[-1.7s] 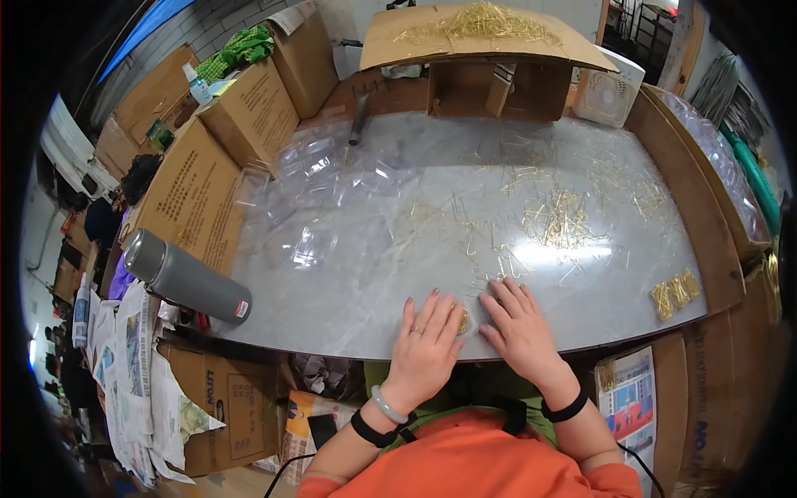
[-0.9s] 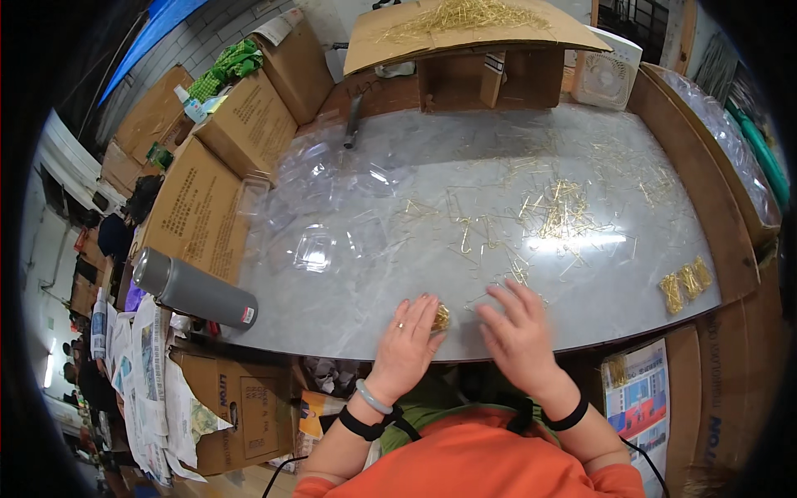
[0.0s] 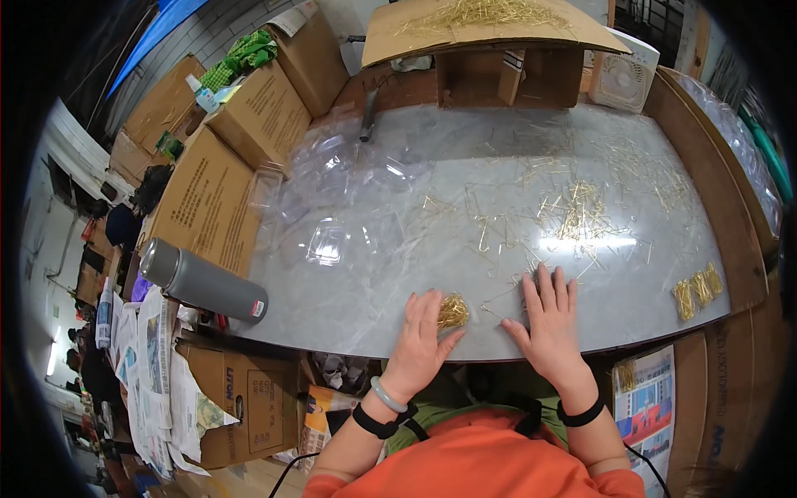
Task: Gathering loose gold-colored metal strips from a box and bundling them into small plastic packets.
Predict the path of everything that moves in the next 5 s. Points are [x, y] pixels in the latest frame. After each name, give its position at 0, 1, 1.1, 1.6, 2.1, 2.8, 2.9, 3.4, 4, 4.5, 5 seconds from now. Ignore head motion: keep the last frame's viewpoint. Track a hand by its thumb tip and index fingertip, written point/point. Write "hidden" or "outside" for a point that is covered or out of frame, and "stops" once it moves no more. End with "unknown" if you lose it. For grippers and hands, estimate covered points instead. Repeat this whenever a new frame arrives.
clear plastic packet of gold strips: [450, 311] [426, 308] [427, 307] [428, 309] [437, 304] [440, 306] [443, 305] [445, 309] [427, 298] stops
small bunch of gold strips: [533, 304] [533, 304] [533, 304] [533, 304] [533, 304] [533, 304] [533, 304] [533, 304] [518, 304] [523, 313] [525, 326]
left hand: [458, 332]/[441, 293] [372, 353]/[382, 261] [370, 354]/[384, 260] [391, 301]/[395, 274] [421, 314]/[416, 296] [431, 323]/[420, 293] [439, 327]/[424, 293] [441, 327]/[431, 295] [452, 342]/[434, 313] [505, 339]/[489, 307] [505, 339]/[502, 306]
right hand: [507, 320]/[523, 281] [431, 329]/[430, 297] [430, 330]/[429, 298] [428, 334]/[431, 299] [434, 326]/[448, 281] [442, 319]/[450, 277] [450, 316]/[453, 275] [461, 312]/[459, 291] [526, 327]/[525, 305] [534, 332]/[539, 307] [549, 331]/[543, 309]

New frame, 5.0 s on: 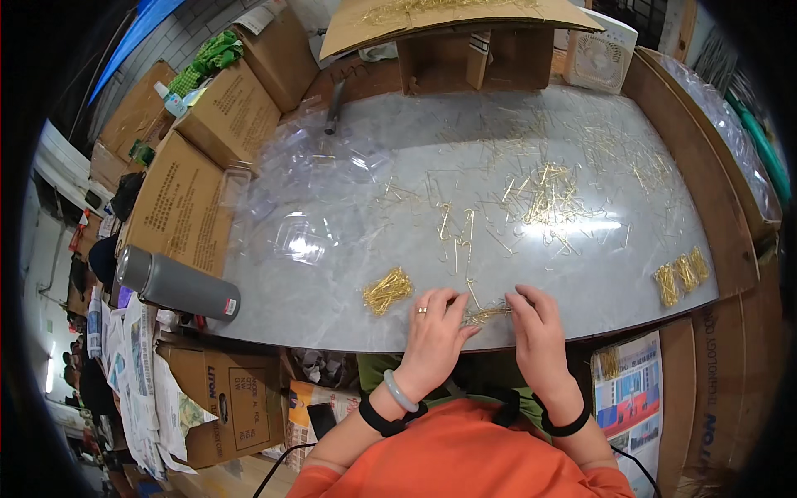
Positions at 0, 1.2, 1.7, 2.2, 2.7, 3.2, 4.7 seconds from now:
small bunch of gold strips: [488, 315] [477, 318] [473, 323] [469, 327] [452, 324] [464, 324] [469, 317]
left hand: [472, 328]/[466, 294] [466, 330]/[466, 302] [467, 332]/[469, 314] [461, 335]/[458, 319] [446, 337]/[443, 312] [441, 339]/[448, 311] [454, 327]/[455, 308]
right hand: [518, 320]/[509, 297] [494, 335]/[486, 300] [482, 336]/[473, 308] [484, 337]/[475, 311] [479, 335]/[469, 315] [499, 338]/[489, 308] [482, 330]/[475, 302]

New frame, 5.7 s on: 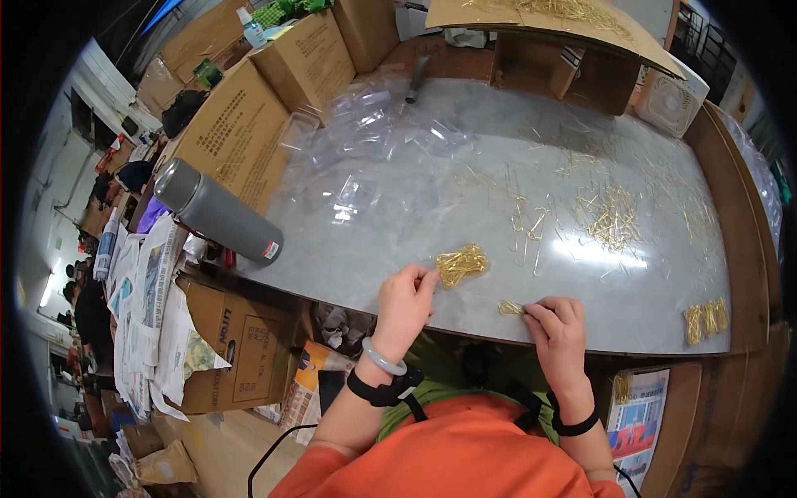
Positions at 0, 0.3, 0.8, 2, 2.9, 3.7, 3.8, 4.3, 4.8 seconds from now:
clear plastic packet of gold strips: [460, 264] [460, 301] [490, 368] [513, 315] [513, 319] [516, 308] [526, 305] [539, 309] [540, 309]
left hand: [432, 276]/[430, 285] [430, 303]/[438, 311] [468, 358]/[468, 366] [498, 327]/[492, 281] [508, 341]/[510, 297] [515, 364]/[509, 269] [514, 350]/[503, 262] [518, 327]/[528, 284] [519, 328]/[531, 288]
right hand: [529, 318]/[531, 308] [533, 315]/[536, 305] [524, 320]/[524, 311] [541, 304]/[540, 285] [512, 337]/[525, 302] [521, 331]/[534, 294] [530, 330]/[544, 294] [554, 322]/[571, 285] [567, 300]/[572, 280]

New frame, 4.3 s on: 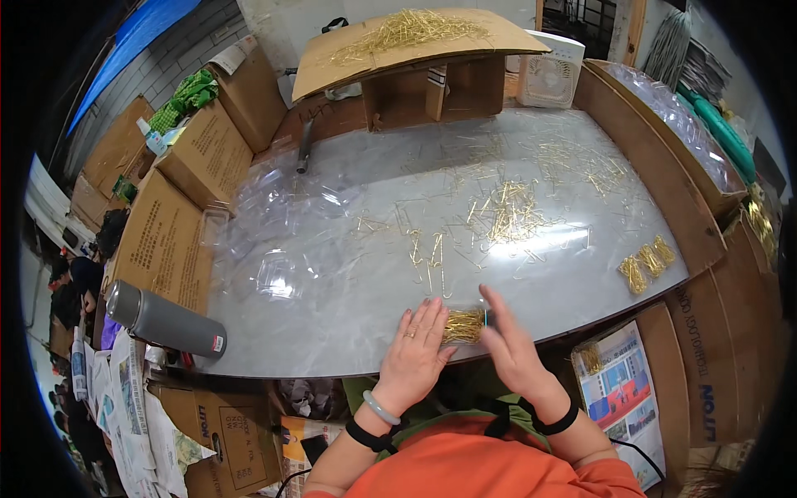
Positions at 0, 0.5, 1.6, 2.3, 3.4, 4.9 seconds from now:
clear plastic packet of gold strips: [463, 325] [465, 325] [507, 313] [608, 289] [582, 306] [626, 328]
clear plastic packet of gold strips: [633, 274] [633, 274] [633, 274] [633, 274] [607, 282] [654, 308]
left hand: [451, 348]/[444, 307] [451, 348]/[447, 309] [449, 357]/[426, 303] [452, 362]/[429, 312] [583, 322]/[587, 294] [537, 291]/[535, 288]
right hand: [479, 332]/[482, 294] [488, 307]/[486, 288] [536, 304]/[541, 288] [630, 297]/[626, 297] [603, 305]/[594, 310] [653, 332]/[647, 336]

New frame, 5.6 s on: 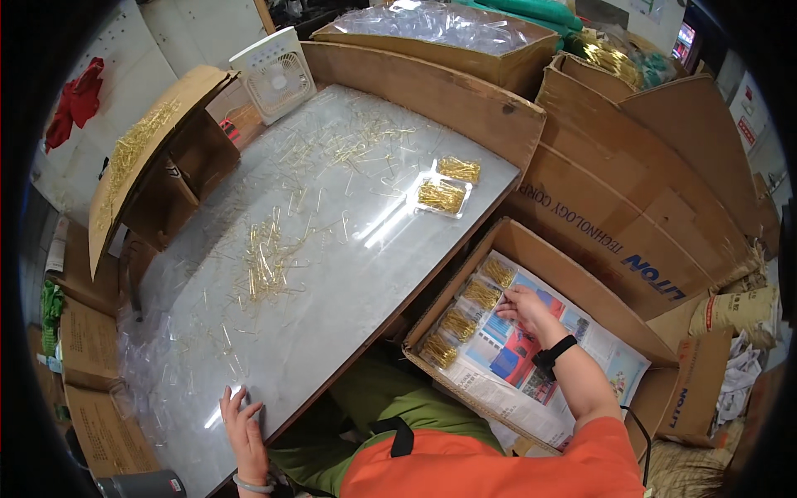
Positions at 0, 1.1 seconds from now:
right hand: [505, 288]/[502, 294] [482, 182]/[480, 191]

